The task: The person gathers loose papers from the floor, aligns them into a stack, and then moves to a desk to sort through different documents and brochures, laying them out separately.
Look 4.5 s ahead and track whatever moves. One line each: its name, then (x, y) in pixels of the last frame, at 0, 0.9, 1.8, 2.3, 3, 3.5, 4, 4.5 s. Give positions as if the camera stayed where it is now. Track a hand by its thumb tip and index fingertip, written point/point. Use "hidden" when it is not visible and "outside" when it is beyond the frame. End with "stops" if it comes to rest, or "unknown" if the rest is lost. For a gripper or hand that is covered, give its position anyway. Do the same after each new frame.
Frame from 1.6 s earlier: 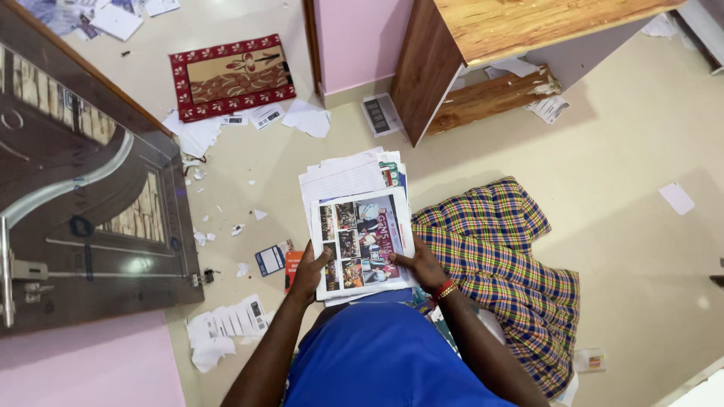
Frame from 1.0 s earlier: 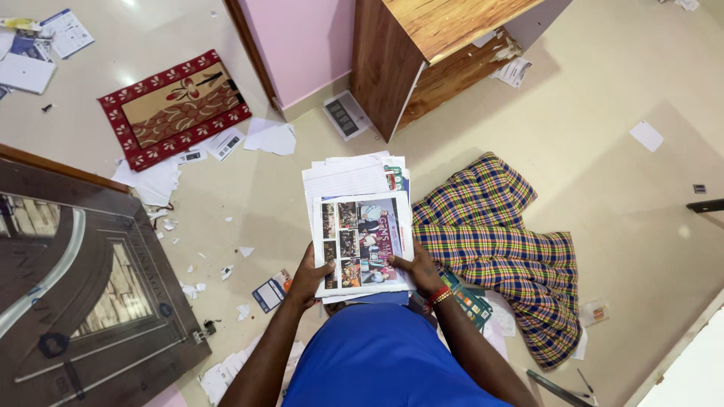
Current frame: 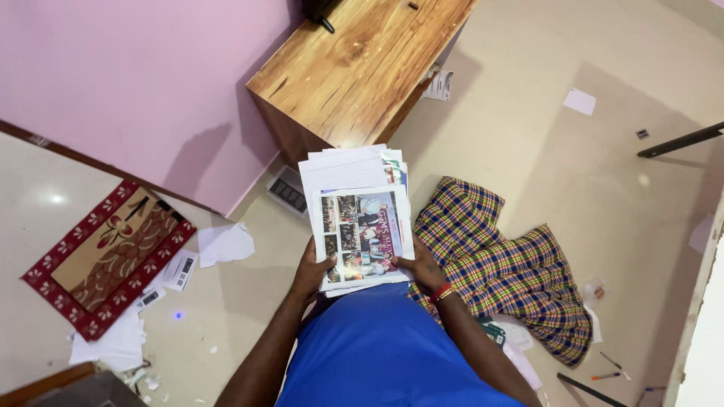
photo collage booklet: (361, 236) (365, 125) (359, 119) (386, 86) (448, 16) outside outside outside
white lined sheet: (346, 179) (339, 82) (326, 101) (340, 113) stops
left hand: (336, 260)/(329, 231) (347, 142)/(336, 129) (367, 143)/(354, 136) (379, 108)/(355, 104) (440, 42)/(420, 27) (458, 16)/(449, 7) (462, 5)/outside (454, 15)/(439, 8)
right hand: (392, 265)/(397, 233) (397, 127)/(396, 105) (396, 110)/(396, 101) (423, 65)/(421, 63) (484, 9)/(481, 5) outside outside outside

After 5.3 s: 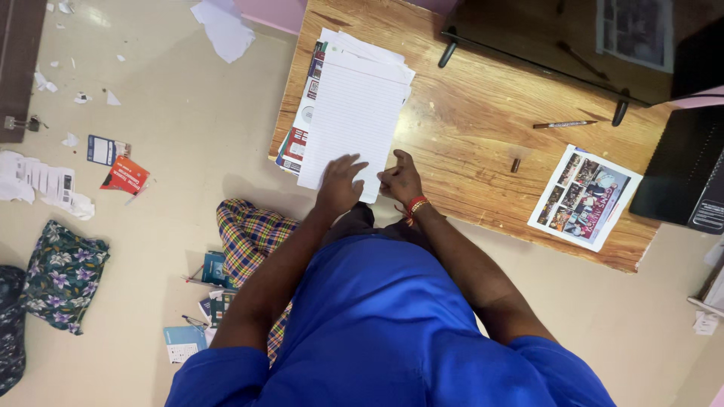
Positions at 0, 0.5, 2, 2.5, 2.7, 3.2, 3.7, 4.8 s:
white lined sheet: (355, 127) (384, 135) (597, 193) stops
red and white flyer bunch: (305, 119) (305, 119) (305, 119) (305, 119) (339, 121) (377, 143) (371, 136) (483, 166)
left hand: (362, 184)/(366, 162) (368, 177)/(371, 157) (524, 220)/(544, 206) (380, 175)/(384, 153) (341, 161)/(330, 132) (333, 157)/(329, 135) (329, 163)/(331, 139) (438, 176)/(446, 149)
right hand: (378, 174)/(393, 155) (418, 173)/(419, 173) (572, 234)/(581, 219) (428, 194)/(425, 185) (381, 180)/(384, 163) (399, 179)/(404, 177) (395, 169)/(399, 164) (503, 208)/(507, 206)

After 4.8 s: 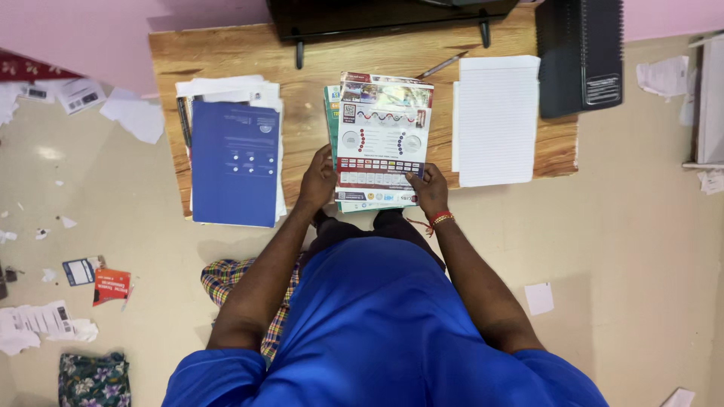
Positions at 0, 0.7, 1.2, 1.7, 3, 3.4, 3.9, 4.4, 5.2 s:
red and white flyer bunch: (381, 141) (501, 116) (502, 116) (503, 112) (503, 112) (503, 112) (503, 112) (503, 112) hidden
blue brochure with woman's portrait: (235, 164) (235, 164) (235, 164) (235, 164) (256, 158) (265, 159) (290, 180) (336, 159) (509, 111)
left hand: (335, 171)/(330, 143) (475, 152)/(465, 120) (464, 156)/(459, 132) (377, 180)/(372, 168) (220, 202)/(196, 183) (226, 195)/(218, 182) (243, 183)/(217, 155) (304, 184)/(291, 156) (484, 148)/(482, 118)
right hand: (407, 172)/(412, 168) (536, 148)/(557, 127) (514, 156)/(530, 131) (420, 180)/(414, 167) (283, 194)/(282, 175) (289, 182)/(294, 173) (312, 177)/(312, 162) (372, 172)/(376, 148) (540, 143)/(558, 117)

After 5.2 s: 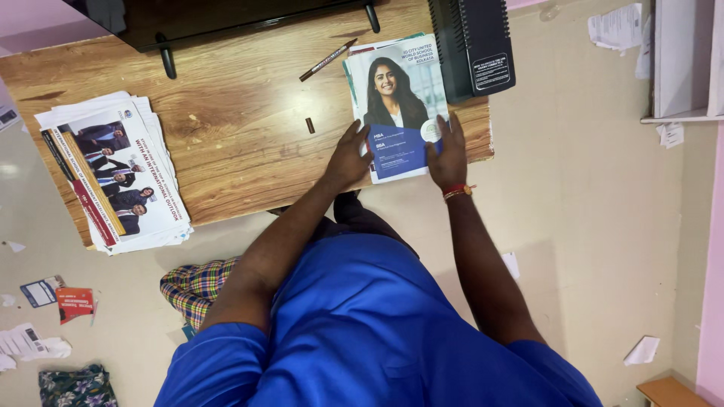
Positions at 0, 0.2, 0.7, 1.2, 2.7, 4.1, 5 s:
brochures showing people in suits: (115, 172) (115, 172) (115, 172) (115, 172) (228, 142) (397, 105) (336, 120)
left hand: (373, 153)/(367, 122) (373, 170)/(373, 139) (333, 182)/(330, 160) (188, 211)/(179, 197) (202, 193)/(197, 171) (343, 173)/(340, 144) (142, 221)/(114, 200)
right hand: (429, 143)/(440, 115) (405, 167)/(410, 140) (350, 173)/(347, 155) (227, 211)/(220, 200) (263, 183)/(272, 164) (376, 167)/(378, 146) (166, 205)/(174, 184)

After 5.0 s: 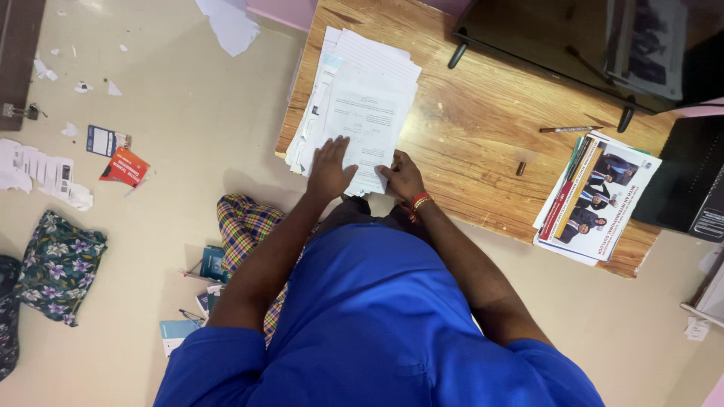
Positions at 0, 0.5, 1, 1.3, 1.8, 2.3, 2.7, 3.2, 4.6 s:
bunch of white printed papers: (362, 119) (376, 134) (384, 140) (385, 142) (389, 136) (385, 133) (384, 134) (402, 127) (603, 203)
left hand: (355, 169)/(346, 139) (345, 158)/(339, 131) (344, 155)/(342, 132) (345, 147)/(344, 125) (337, 139)/(328, 110) (341, 143)/(336, 113) (344, 136)/(324, 104) (356, 137)/(356, 120) (561, 230)/(569, 190)
right hand: (379, 167)/(391, 154) (394, 167)/(401, 163) (399, 171)/(404, 163) (401, 169)/(405, 164) (405, 164)/(410, 157) (399, 164)/(399, 162) (395, 169)/(397, 161) (412, 153)/(422, 137) (607, 252)/(640, 234)

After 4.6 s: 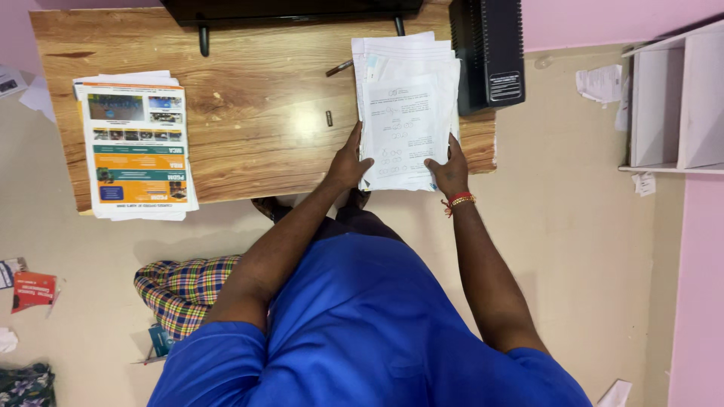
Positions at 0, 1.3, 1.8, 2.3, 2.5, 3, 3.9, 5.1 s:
bunch of white printed papers: (406, 116) (423, 109) (423, 109) (423, 109) (423, 109) (423, 109) (423, 109) hidden
orange and green flyer bunch: (137, 147) (137, 147) (140, 146) (135, 149) (135, 153) (157, 165) (298, 134) (421, 103)
left hand: (372, 160)/(357, 119) (303, 177)/(297, 161) (123, 188)/(110, 174) (109, 183)/(78, 166) (110, 184)/(86, 170) (134, 199)/(118, 186) (276, 167)/(268, 141) (335, 174)/(341, 164)
right hand: (424, 160)/(444, 130) (356, 177)/(349, 166) (199, 192)/(189, 173) (169, 202)/(160, 171) (168, 201)/(162, 170) (198, 192)/(196, 173) (338, 165)/(348, 141) (377, 181)/(370, 181)

